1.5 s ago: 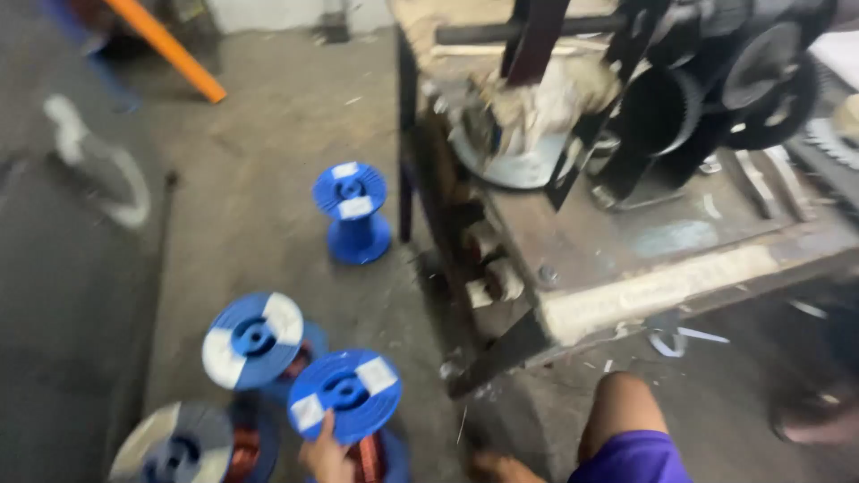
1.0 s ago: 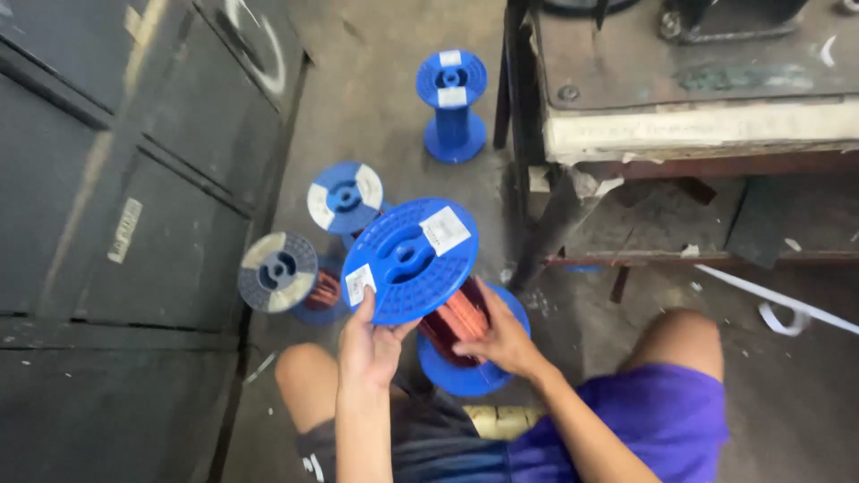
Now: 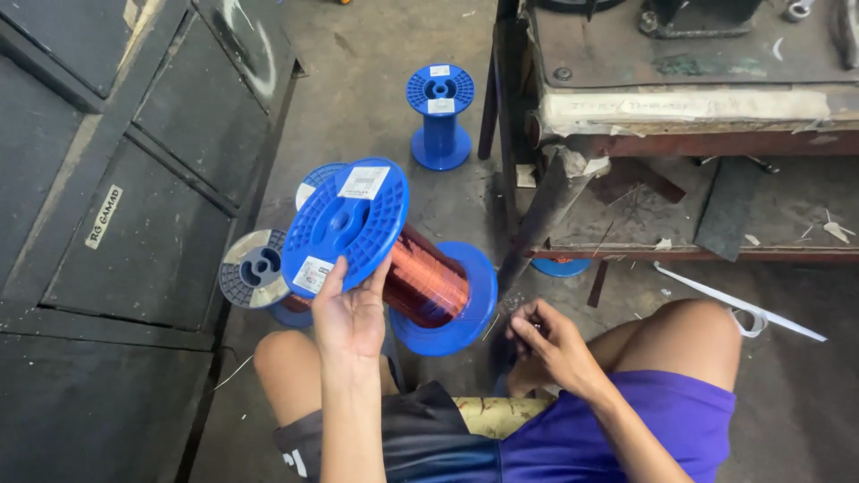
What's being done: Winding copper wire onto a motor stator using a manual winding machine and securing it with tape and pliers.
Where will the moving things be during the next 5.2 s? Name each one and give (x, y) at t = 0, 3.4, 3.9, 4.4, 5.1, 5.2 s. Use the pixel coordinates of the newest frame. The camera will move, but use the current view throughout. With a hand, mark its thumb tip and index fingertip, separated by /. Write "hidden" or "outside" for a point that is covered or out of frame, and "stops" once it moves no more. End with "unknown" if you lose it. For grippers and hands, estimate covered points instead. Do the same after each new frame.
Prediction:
blue spool of copper wire with two white labels: (393, 262) (429, 128) stops
thin copper wire strand: (497, 322) outside (841, 221) (823, 5) hidden hidden
right hand: (514, 319)/(517, 329) outside outside outside outside unknown

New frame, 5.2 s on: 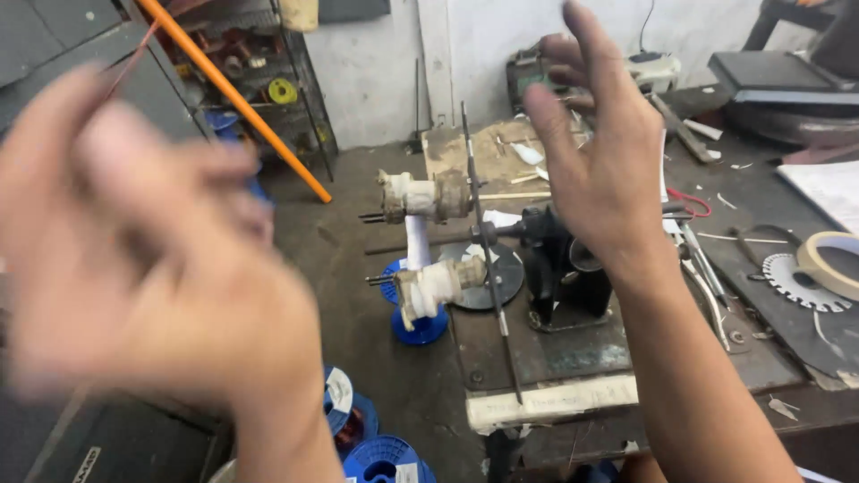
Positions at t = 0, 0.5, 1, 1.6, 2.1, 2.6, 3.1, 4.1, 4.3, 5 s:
thin copper wire strand: (134, 56) (306, 277) (396, 295) (494, 314) (483, 326) (493, 305) (491, 273) (513, 287) (509, 285) (516, 267)
rotating winding arm with taped coil formers: (440, 241) (441, 241) (473, 239) (476, 249) (429, 249) stops
left hand: (210, 150)/(222, 126) (234, 105)/(243, 96) (417, 192)/(420, 224) (430, 179)/(436, 205) (454, 285)/(442, 240) (474, 282)/(449, 238) (482, 292)/(455, 248) (470, 305)/(456, 263) (470, 306)/(455, 263) (476, 308)/(452, 264)
right hand: (522, 104)/(561, 32) (461, 183)/(480, 109) (522, 320)/(527, 275) (500, 320)/(503, 318) (502, 328)/(510, 337) (513, 319)/(506, 293) (523, 307)/(512, 272) (545, 318)/(539, 303) (546, 314)/(539, 301) (558, 288)/(551, 277)

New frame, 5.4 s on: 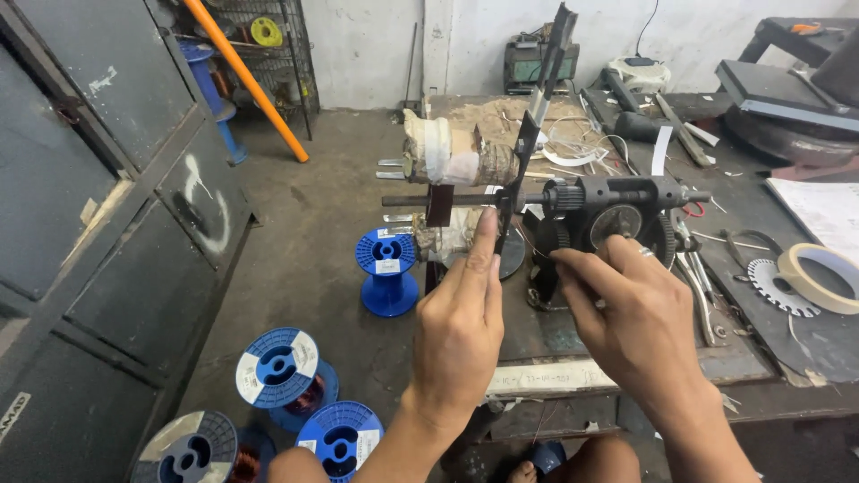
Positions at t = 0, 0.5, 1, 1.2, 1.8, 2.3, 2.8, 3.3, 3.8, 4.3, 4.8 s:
thin copper wire strand: (534, 247) (564, 233) (542, 216) (537, 212) (534, 223) (539, 246) (557, 216) (534, 128) (535, 150) (528, 161) (529, 158)
left hand: (499, 264)/(490, 215) (494, 272)/(486, 224) (507, 234)/(494, 186) (500, 210)/(506, 141) (499, 212)/(501, 125) (468, 221)/(501, 134) (464, 218)/(499, 136) (469, 218)/(499, 137) (471, 220)/(498, 138) (468, 216)/(496, 134) (462, 225)/(497, 135)
right hand: (567, 272)/(558, 250) (609, 255)/(608, 243) (592, 240)/(571, 219) (595, 230)/(557, 224) (589, 229)/(555, 229) (595, 263)/(566, 256) (607, 227)/(610, 212) (546, 111)/(547, 101) (555, 142)/(558, 137) (537, 159)/(544, 161) (544, 127)/(552, 127)

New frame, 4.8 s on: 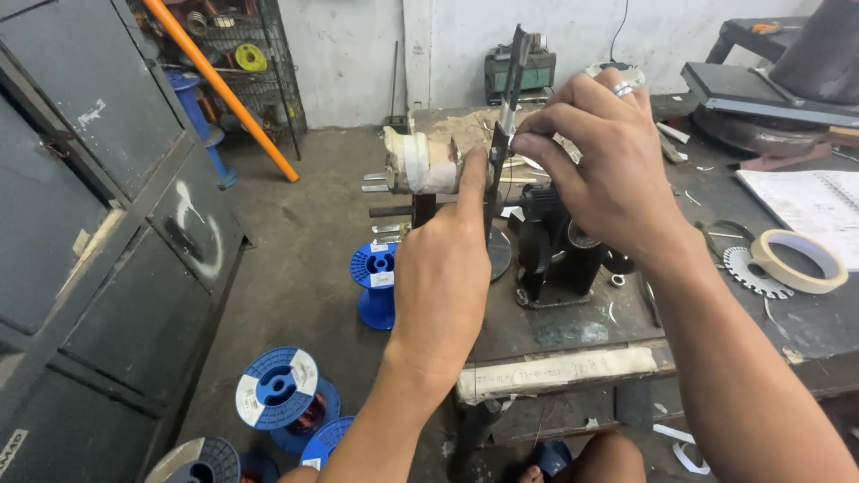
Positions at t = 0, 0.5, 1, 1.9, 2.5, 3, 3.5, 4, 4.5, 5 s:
thin copper wire strand: (506, 168) (505, 180) (483, 220) (468, 300) (469, 302) (477, 314) (477, 317) stops
rotating winding arm with taped coil formers: (444, 199) (448, 201) (450, 206) (450, 206) (450, 206) (450, 206) (446, 214) (455, 225) (444, 217) (449, 201)
black metal crank handle: hidden hidden (655, 219) (637, 255) (632, 225) (658, 227) (663, 239) (660, 240) (657, 239) (665, 250)
left hand: (448, 235)/(475, 148) (479, 216)/(473, 145) (487, 255)/(460, 207) (476, 347)/(465, 323) (475, 351)/(464, 325) (476, 353)/(477, 343) (474, 364)/(481, 357) (477, 370)/(485, 366) stops
right hand: (517, 139)/(526, 138) (720, 187)/(691, 158) (656, 208)/(647, 186) (615, 287)/(627, 280) (615, 228)/(606, 219) (691, 203)/(679, 176) (679, 234)/(659, 218) (680, 252)/(638, 218) (651, 276)/(659, 275) (661, 294)/(656, 274)

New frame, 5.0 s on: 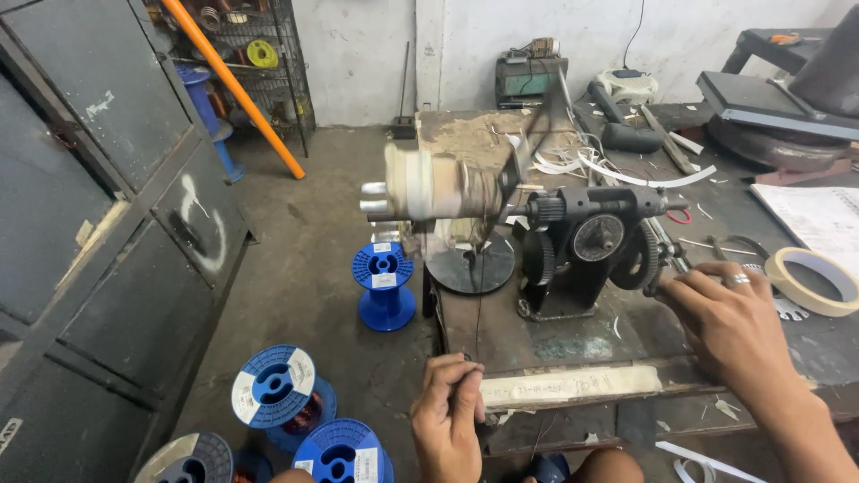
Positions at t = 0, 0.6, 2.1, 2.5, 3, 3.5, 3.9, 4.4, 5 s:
thin copper wire strand: (478, 329) (484, 318) (490, 283) (492, 271) (494, 274) (497, 288) (487, 287) (481, 292) (482, 307)
rotating winding arm with taped coil formers: (450, 204) (459, 227) (452, 218) stops
black metal crank handle: (671, 262) (678, 282) (668, 281) (668, 281) (668, 281) (668, 281) (668, 281) (668, 281) (675, 286)
left hand: (470, 375)/(480, 375) (473, 369)/(479, 370) (466, 380)/(465, 372) (489, 289)/(493, 292) (486, 289)/(491, 295) (498, 316)/(507, 310) (490, 322)/(498, 313) (483, 333)/(494, 319) (481, 350)/(496, 345)
right hand: (665, 307)/(661, 286) (715, 308)/(697, 300) (494, 306)/(496, 333) (497, 312)/(499, 332) (501, 334)/(497, 342) (508, 366)/(495, 341) (752, 302)/(742, 266) (710, 288)/(692, 265) (728, 311)/(692, 297)

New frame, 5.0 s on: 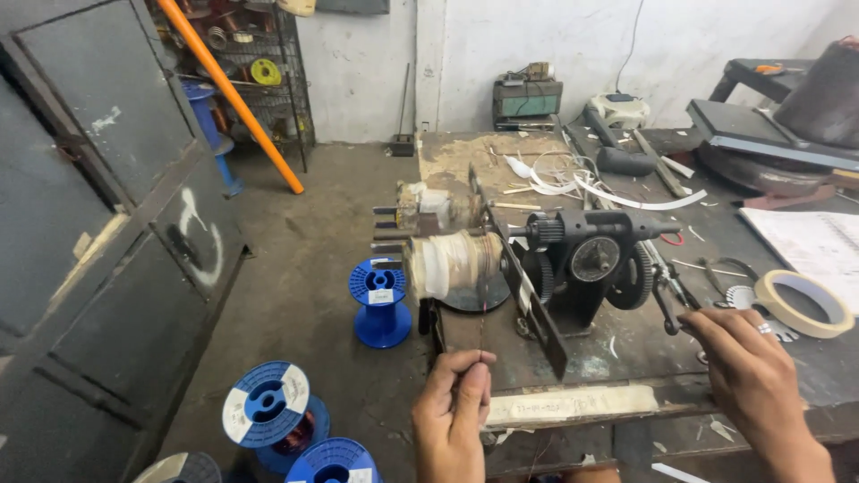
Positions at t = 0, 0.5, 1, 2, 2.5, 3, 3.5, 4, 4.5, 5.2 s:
blue spool of copper wire with two white labels: (333, 466) (333, 466) (333, 466) (333, 466) (333, 466) outside outside outside outside outside
thin copper wire strand: (482, 326) (487, 326) (482, 331) (477, 360) (479, 374) (507, 308) (519, 293) (488, 319) (480, 322) (474, 320)
black metal crank handle: (668, 309) (694, 294) (694, 258) (687, 270) (684, 277) stops
left hand: (480, 369)/(495, 364) (481, 365)/(498, 368) (474, 369)/(491, 371) (468, 401)/(485, 396) (467, 415)/(480, 409) outside outside outside outside (472, 350)/(478, 342)
right hand: (720, 333)/(686, 319) (751, 297)/(728, 292) (748, 257)/(728, 246) unknown

